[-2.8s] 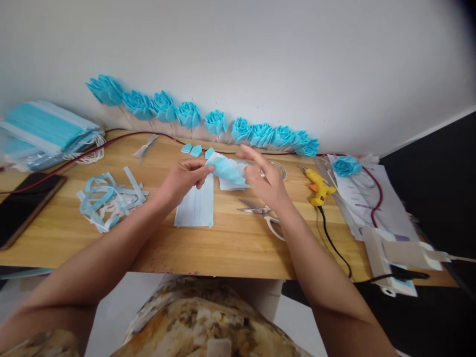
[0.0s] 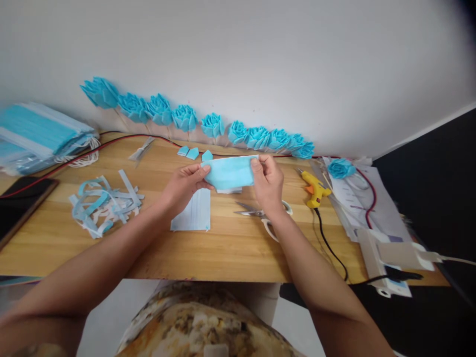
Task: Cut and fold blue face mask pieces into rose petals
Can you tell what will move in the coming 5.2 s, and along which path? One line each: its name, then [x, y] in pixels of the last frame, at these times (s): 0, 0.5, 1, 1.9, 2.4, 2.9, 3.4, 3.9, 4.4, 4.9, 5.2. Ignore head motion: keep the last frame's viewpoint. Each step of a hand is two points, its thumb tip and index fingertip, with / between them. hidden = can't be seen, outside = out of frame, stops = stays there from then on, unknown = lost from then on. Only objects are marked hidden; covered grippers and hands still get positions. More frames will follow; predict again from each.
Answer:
blue face mask piece: [230, 173] [231, 173] [230, 172] [230, 172] [231, 172] [230, 174] [232, 178] [238, 151] [229, 157] [241, 188] [252, 176]
left hand: [214, 167]/[212, 177] [214, 167]/[212, 177] [214, 167]/[213, 176] [213, 167]/[212, 175] [216, 168]/[213, 177] [210, 161]/[211, 163] [238, 170]/[237, 173] [241, 135]/[236, 147] [228, 139]/[224, 149] [254, 168]/[249, 174] [253, 176]/[243, 181]
right hand: [253, 158]/[251, 166] [254, 158]/[252, 166] [253, 159]/[251, 166] [253, 158]/[251, 167] [256, 158]/[255, 163] [252, 161]/[252, 167] [238, 168]/[240, 160] [228, 173]/[231, 176] [221, 185]/[222, 185] [251, 159]/[248, 165] [271, 151]/[267, 160]

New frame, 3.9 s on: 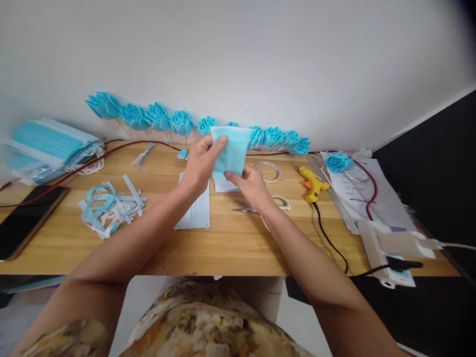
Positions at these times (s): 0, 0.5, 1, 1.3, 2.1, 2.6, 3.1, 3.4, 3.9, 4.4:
blue face mask piece: [231, 151] [224, 157] [237, 186] [247, 174] [242, 178] [229, 190] [239, 163] [237, 156] [225, 154] [222, 166]
left hand: [231, 135]/[228, 147] [221, 139]/[218, 150] [247, 165]/[244, 172] [247, 173]/[239, 179] [235, 190]/[222, 197] [239, 176]/[237, 174] [244, 155]/[240, 157] [238, 146]/[236, 151] [222, 135]/[217, 147] [217, 148]/[212, 159]
right hand: [224, 172]/[227, 175] [217, 184]/[219, 184] [243, 157]/[242, 163] [262, 149]/[259, 158] [259, 151]/[256, 158] [237, 166]/[235, 170] [242, 158]/[241, 151] [227, 171]/[233, 176] [214, 181]/[223, 188] [221, 171]/[224, 176]

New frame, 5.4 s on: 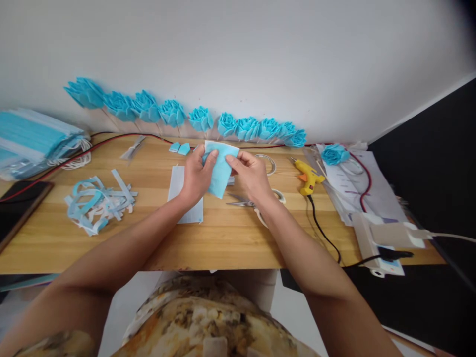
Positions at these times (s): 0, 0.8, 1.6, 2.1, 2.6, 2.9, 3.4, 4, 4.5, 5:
blue face mask piece: [220, 168] [224, 176] [204, 153] [195, 149] [193, 146] [203, 154] [220, 177] [205, 158] [194, 151] [185, 142]
white-handled scissors: [254, 204] [254, 204] [254, 204] [254, 204] [255, 204] [254, 204] [253, 204] [253, 203] [256, 204] [262, 185]
left hand: [218, 148]/[213, 159] [238, 165]/[231, 164] [213, 139]/[199, 156] [199, 131]/[192, 146] [195, 130]/[193, 143] [211, 139]/[205, 146] [235, 166]/[228, 169] [214, 142]/[208, 149] [200, 137]/[196, 145] [190, 124]/[187, 137]
right hand: [225, 153]/[230, 164] [234, 149]/[234, 155] [208, 179]/[216, 188] [225, 171]/[231, 182] [267, 215]/[255, 201] [265, 210]/[253, 195] [219, 157]/[220, 158] [268, 211]/[262, 203] [276, 221]/[260, 205] [264, 201]/[250, 192]

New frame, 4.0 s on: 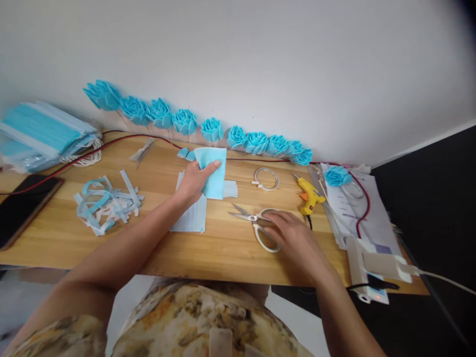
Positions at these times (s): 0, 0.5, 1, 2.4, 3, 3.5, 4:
blue face mask piece: [213, 172] [202, 163] [195, 155] [174, 152] [181, 156] stops
white-handled scissors: [254, 219] [256, 219] [266, 210] [209, 204] stops
left hand: [224, 160]/[216, 162] [211, 151]/[205, 156] [203, 141]/[198, 149] [178, 136]/[175, 148] [186, 141]/[182, 152] [182, 140]/[180, 151] [187, 142]/[183, 153]
right hand: [267, 227]/[262, 218] [273, 237]/[260, 219] [266, 223]/[252, 209] [219, 200]/[205, 209] [218, 199]/[204, 206] stops

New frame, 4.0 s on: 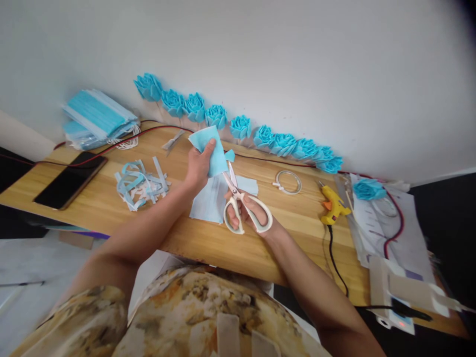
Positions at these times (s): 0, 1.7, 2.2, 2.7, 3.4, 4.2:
blue face mask piece: [211, 150] [216, 156] [155, 108] [137, 86] [196, 113] [205, 157]
white-handled scissors: [237, 195] [240, 191] [240, 191] [246, 187] [245, 187] [352, 194]
left hand: [218, 136]/[212, 147] [223, 142]/[218, 152] [150, 89]/[155, 94] [136, 71]/[138, 75] [210, 96]/[204, 103] [217, 146]/[211, 146]
right hand: [243, 194]/[226, 198] [247, 191]/[227, 193] [244, 190]/[229, 192] [249, 183]/[234, 186] [246, 184]/[233, 186] [392, 180]/[381, 191]

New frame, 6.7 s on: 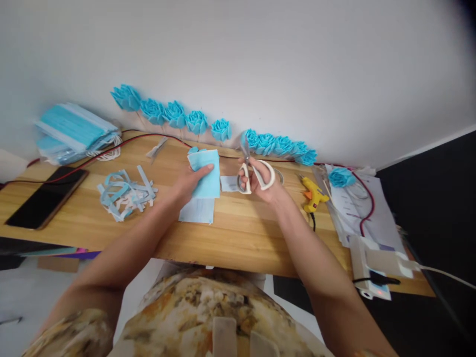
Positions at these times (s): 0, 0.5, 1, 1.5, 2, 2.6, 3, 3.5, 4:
blue face mask piece: [206, 174] [187, 157] [186, 158] [194, 163] [200, 161] stops
white-handled scissors: [249, 164] [234, 192] [223, 201] [224, 200] [227, 196] [230, 193] stops
left hand: [216, 165]/[212, 164] [191, 146]/[189, 149] [187, 145]/[186, 150] [198, 151]/[197, 156] [206, 157]/[208, 156] [213, 173]/[212, 159] stops
right hand: [246, 154]/[241, 161] [238, 192]/[221, 196] [228, 201]/[211, 210] [228, 198]/[213, 205] [231, 195]/[215, 200] [235, 192]/[218, 196] stops

